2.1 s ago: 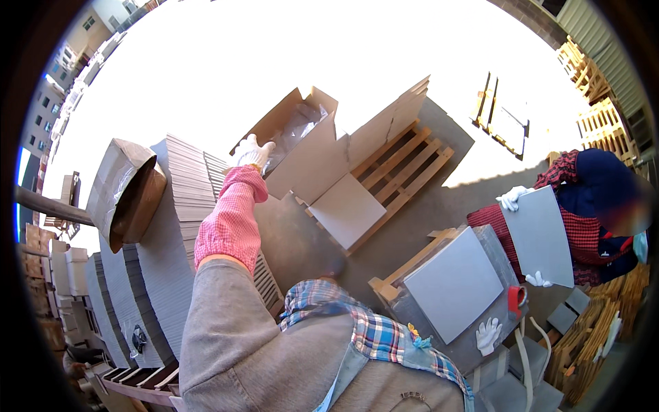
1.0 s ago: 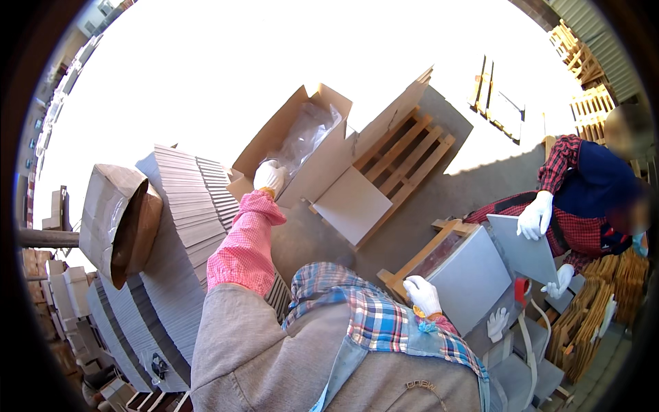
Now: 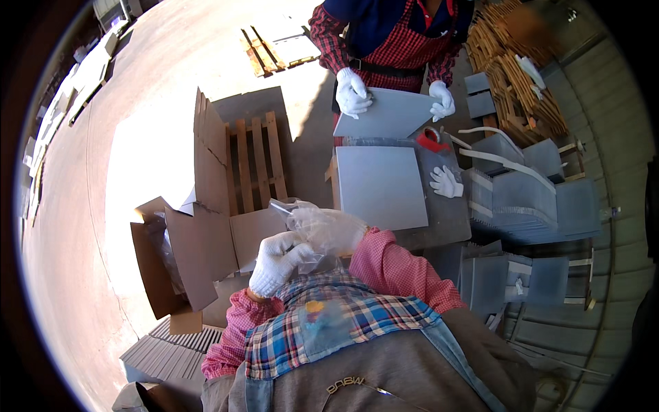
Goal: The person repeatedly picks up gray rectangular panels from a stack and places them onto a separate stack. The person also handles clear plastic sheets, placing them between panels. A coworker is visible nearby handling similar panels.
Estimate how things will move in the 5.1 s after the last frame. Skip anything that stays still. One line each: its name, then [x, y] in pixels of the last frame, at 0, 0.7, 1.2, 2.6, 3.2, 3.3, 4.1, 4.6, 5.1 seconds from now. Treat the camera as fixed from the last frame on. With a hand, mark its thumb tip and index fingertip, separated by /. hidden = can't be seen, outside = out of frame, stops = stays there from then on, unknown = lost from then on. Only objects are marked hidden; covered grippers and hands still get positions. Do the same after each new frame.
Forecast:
clear plastic sheet: [317, 231] [369, 216] [384, 213] [377, 257] [385, 244] [381, 226] [384, 190] [384, 190] [395, 200]
left hand: [312, 247]/[311, 251] [338, 215]/[310, 188] [360, 208]/[358, 211] [343, 280]/[337, 278] [346, 246]/[337, 247] [342, 212]/[332, 214] [384, 182]/[382, 169] [362, 190]/[351, 156] [355, 191]/[347, 161]
right hand: [303, 236]/[288, 219] [399, 204]/[404, 192] [412, 201]/[413, 196] [412, 267]/[410, 271] [410, 215]/[408, 218] [407, 194]/[406, 196] [401, 161]/[402, 161] [407, 154]/[410, 147] [365, 211]/[366, 192]

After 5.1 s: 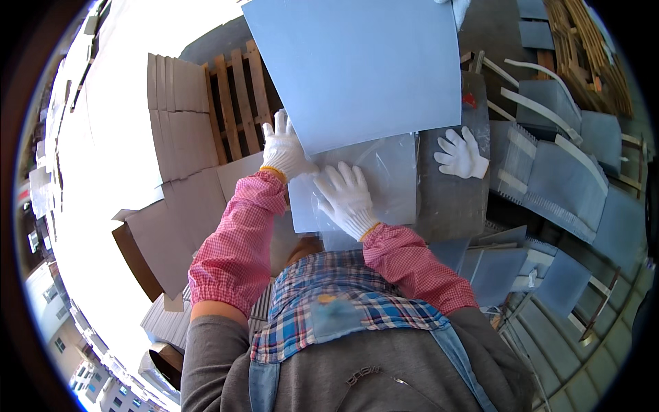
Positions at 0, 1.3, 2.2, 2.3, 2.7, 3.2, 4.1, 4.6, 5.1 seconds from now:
stack of gray panels: [353, 180] [353, 180] [355, 171] [355, 175] [364, 188] [469, 194] [452, 179] [459, 183] [461, 181]
left hand: [313, 171]/[307, 124] [269, 177]/[274, 183] [311, 180]/[310, 177] [309, 181]/[307, 177] [379, 210]/[336, 178] [455, 215]/[436, 180] [445, 219]/[487, 209] [458, 220]/[505, 217] [452, 218]/[495, 205]
right hand: [323, 202]/[322, 179] [360, 255]/[370, 242] [359, 241]/[376, 222] [347, 246]/[362, 221] [353, 258]/[386, 229] [429, 248]/[476, 227] [478, 236]/[468, 213] [476, 228]/[465, 202] [474, 217]/[463, 199]

